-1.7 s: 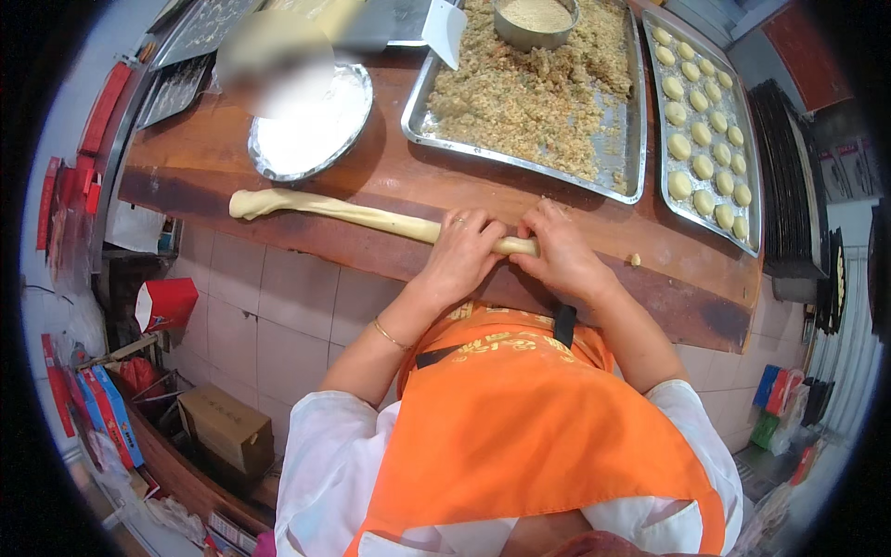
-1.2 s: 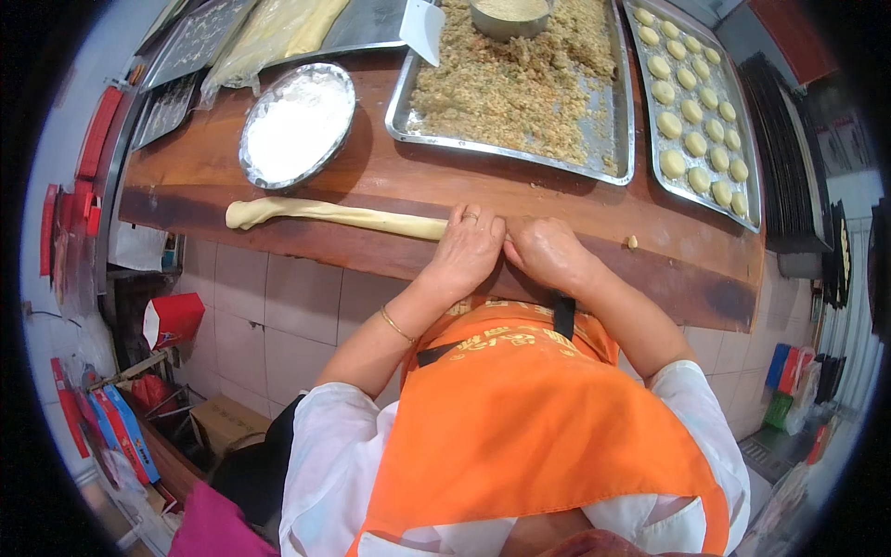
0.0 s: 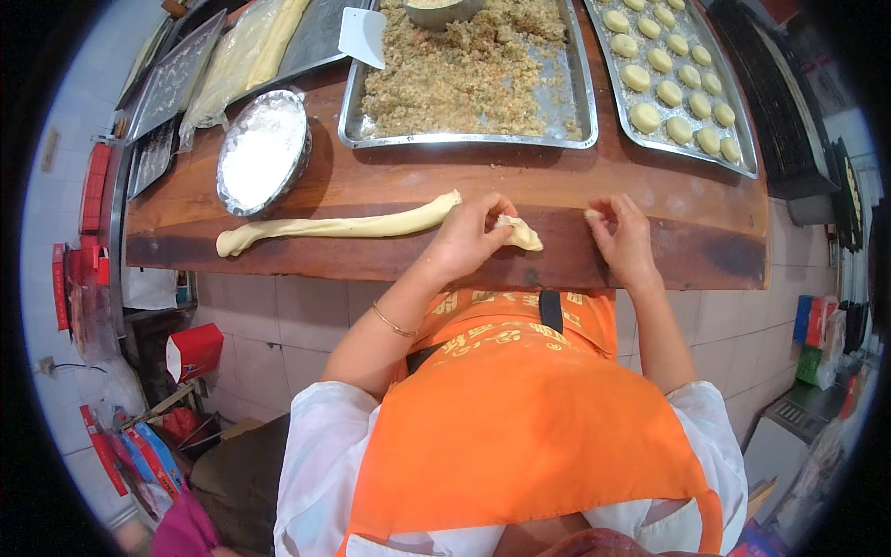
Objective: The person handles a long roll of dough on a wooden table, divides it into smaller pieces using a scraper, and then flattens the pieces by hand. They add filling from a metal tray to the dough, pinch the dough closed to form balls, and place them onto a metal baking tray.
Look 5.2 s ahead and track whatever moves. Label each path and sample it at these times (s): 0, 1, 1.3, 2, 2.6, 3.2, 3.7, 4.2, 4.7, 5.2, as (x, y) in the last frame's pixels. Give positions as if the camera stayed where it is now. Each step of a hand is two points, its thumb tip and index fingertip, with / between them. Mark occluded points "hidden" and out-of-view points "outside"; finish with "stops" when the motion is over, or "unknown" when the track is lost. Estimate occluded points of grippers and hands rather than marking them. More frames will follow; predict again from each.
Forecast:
dough piece for a filled bun: (519, 234) (517, 250) (517, 255) hidden hidden hidden hidden hidden (507, 241) (488, 131)
handful of crumbly filling: hidden hidden hidden hidden hidden (497, 100) (486, 68) (519, 55) (533, 66) (541, 79)
left hand: (507, 229)/(507, 216) (565, 240)/(580, 192) (573, 231)/(587, 179) (566, 250)/(578, 201) (567, 243)/(571, 199) (565, 243)/(572, 200) (554, 234)/(563, 195) (550, 235)/(561, 197) (502, 231)/(508, 216) (490, 117)/(502, 107)
right hand: (590, 221)/(592, 208) (595, 189)/(592, 181) (608, 171)/(605, 162) (562, 129)/(564, 108) (493, 83)/(501, 56) (488, 110)/(501, 99) (475, 68)/(479, 69) (520, 44)/(505, 54) (538, 39)/(526, 73) (551, 46)/(537, 68)

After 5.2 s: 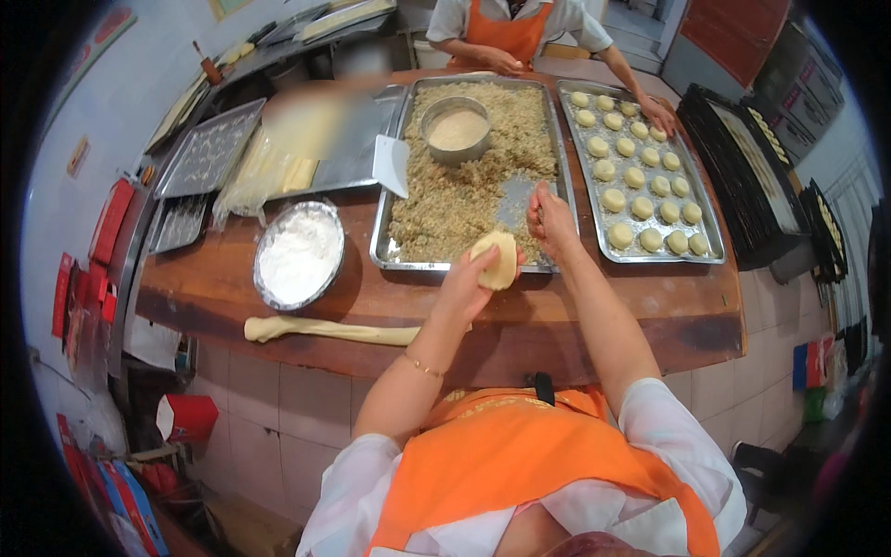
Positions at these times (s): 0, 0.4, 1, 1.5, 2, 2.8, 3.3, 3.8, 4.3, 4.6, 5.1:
dough piece for a filled bun: (494, 260) (494, 230) (481, 225) (486, 240) (494, 239) (466, 188) (496, 217) (496, 235) (502, 254) (502, 253) (513, 260)
handful of crumbly filling: (536, 212) (497, 227) (495, 233) (494, 238) (498, 243) (467, 186) (496, 214) hidden hidden hidden hidden
left hand: (496, 249)/(505, 239) (484, 213)/(495, 208) (478, 218)/(490, 212) (460, 212)/(480, 211) (468, 211)/(491, 209) (447, 168)/(465, 172) (475, 199)/(491, 194) (479, 214)/(492, 216) (483, 236)/(502, 220) (483, 239)/(509, 229) (495, 258)/(523, 248)
right hand: (545, 182)/(533, 203) (502, 228)/(493, 201) (493, 243)/(492, 220) (493, 234)/(490, 207) (493, 229)/(488, 198) (508, 184)/(505, 174) (522, 190)/(523, 163) (491, 252)/(478, 213) (483, 268)/(476, 226) (483, 254)/(478, 212) (493, 255)/(484, 218)

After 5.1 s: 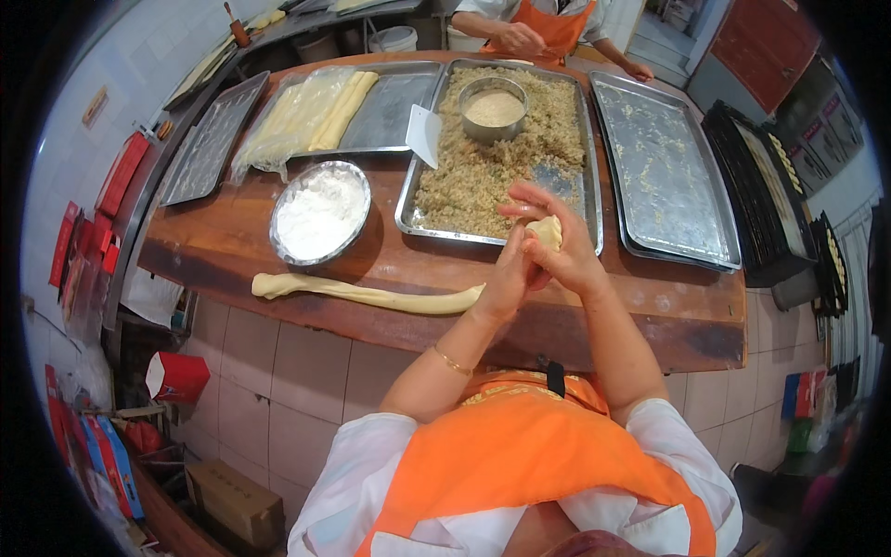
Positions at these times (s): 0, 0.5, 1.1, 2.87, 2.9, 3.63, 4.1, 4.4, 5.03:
dough piece for a filled bun: (543, 234) (549, 242) (549, 245) (549, 261) (549, 262) (527, 247) (515, 244) (507, 237) (486, 246)
left hand: (525, 231)/(550, 226) (528, 232)/(549, 228) (528, 230)/(554, 233) (539, 257)/(555, 243) (541, 260)/(555, 243) (519, 233)/(531, 223) (499, 233)/(517, 223) (493, 223)/(504, 214) (471, 227)/(492, 226)
right hand: (526, 225)/(518, 190) (530, 231)/(510, 223) (551, 221)/(519, 223) (574, 220)/(519, 245) (571, 223)/(518, 249) (543, 231)/(550, 226) (540, 241)/(543, 234) (532, 237)/(536, 232) (506, 242)/(498, 231)

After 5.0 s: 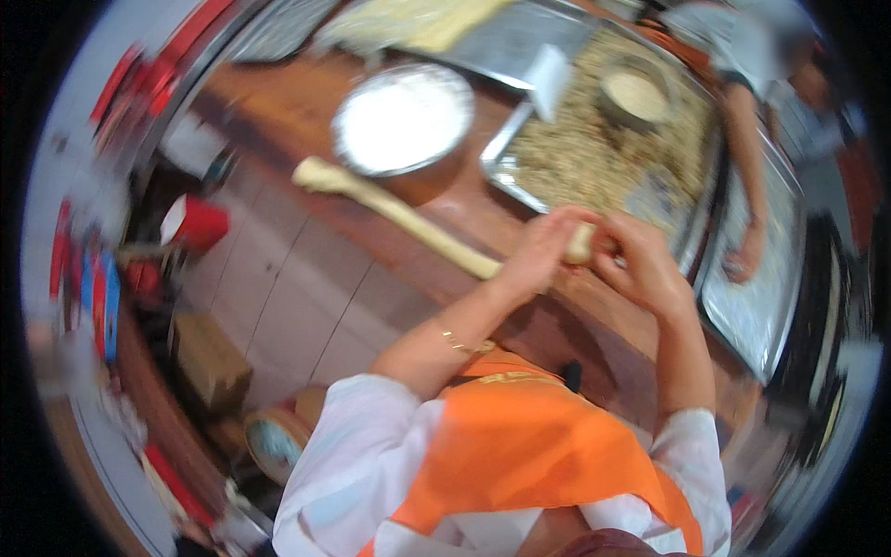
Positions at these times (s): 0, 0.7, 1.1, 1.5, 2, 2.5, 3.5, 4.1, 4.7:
dough piece for a filled bun: (581, 242) (588, 320) (573, 324) (570, 326) (566, 326) (563, 327) (590, 329) (715, 279) (709, 291)
small dough scrap: hidden (638, 317) (620, 344) stops
left hand: (575, 213)/(595, 222) (593, 341)/(606, 313) (573, 339)/(595, 317) (581, 323)/(590, 305) (607, 315)/(624, 286) (601, 311)/(622, 284) (588, 305)/(605, 312) (563, 299)/(572, 295) (554, 289)/(561, 285)
right hand: (604, 253)/(603, 238) (623, 320)/(625, 311) (620, 349)/(627, 336) (640, 365)/(648, 354) (637, 368)/(643, 361) (636, 371)/(641, 364) (585, 345)/(614, 311) (708, 288)/(724, 267) (703, 308)/(713, 279)

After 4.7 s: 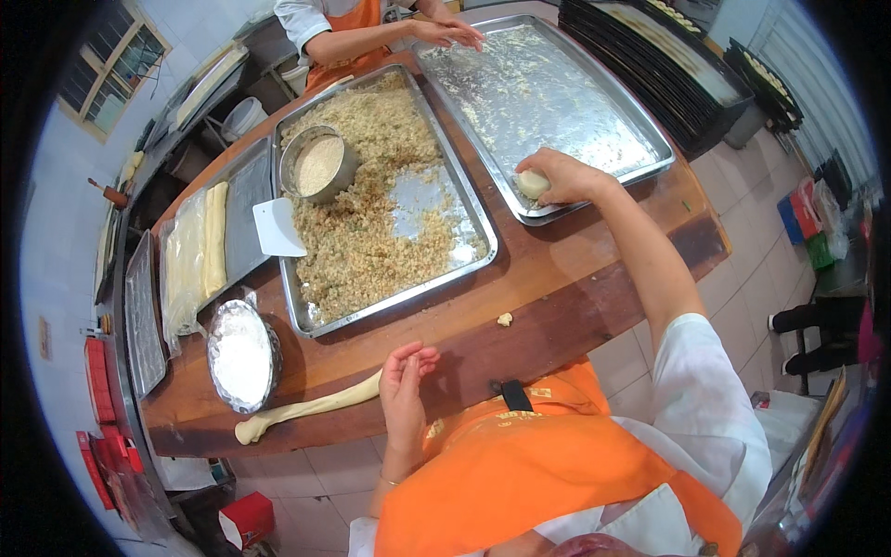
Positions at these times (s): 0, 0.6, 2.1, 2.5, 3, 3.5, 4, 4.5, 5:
dough piece for a filled bun: hidden hidden (438, 355) (444, 374) (437, 378) (437, 378) (437, 378) (453, 376) (455, 382)
left hand: (411, 357)/(417, 346) (392, 392)/(377, 370) (441, 362)/(425, 351) (441, 370)/(434, 360) (383, 386)/(365, 369) (391, 370)/(380, 362) (396, 379)/(384, 361) (453, 325)/(441, 292) (478, 331)/(463, 286)
right hand: (541, 200)/(521, 173) (421, 347)/(411, 335) (496, 326)/(478, 314) (462, 362)/(454, 355) (416, 357)/(406, 344) (387, 373)/(372, 359) (428, 359)/(419, 353) (464, 317)/(455, 308) (493, 289)/(482, 274)

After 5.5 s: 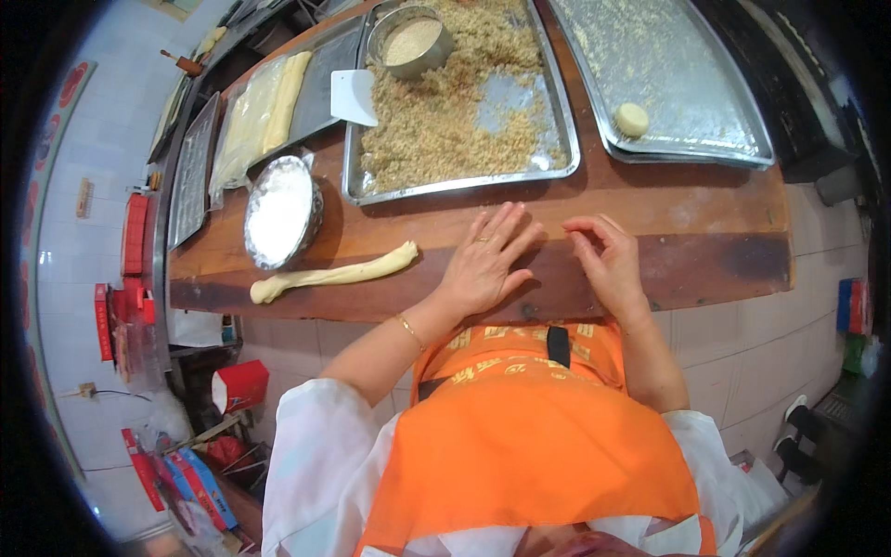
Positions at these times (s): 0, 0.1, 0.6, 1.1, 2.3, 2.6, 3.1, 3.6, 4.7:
dough piece for a filled bun: hidden hidden hidden hidden hidden hidden (500, 278) (509, 175) (446, 105)
handful of crumbly filling: hidden hidden hidden (493, 132) (500, 88) (486, 90) (544, 94) hidden hidden
left hand: (530, 269)/(536, 218) (534, 270)/(538, 220) (546, 265)/(541, 220) (547, 262)/(539, 219) (540, 280)/(537, 234) (535, 275)/(532, 226) (499, 265)/(497, 246) (508, 147)/(521, 139) (455, 106)/(468, 103)
right hand: (573, 231)/(569, 220) (563, 204)/(559, 189) (495, 129)/(487, 104) (486, 127)/(500, 120) (490, 68)/(500, 98) (490, 69)/(480, 88) (541, 42)/(542, 68) (536, 32)/(522, 43) (473, 125)/(464, 101)

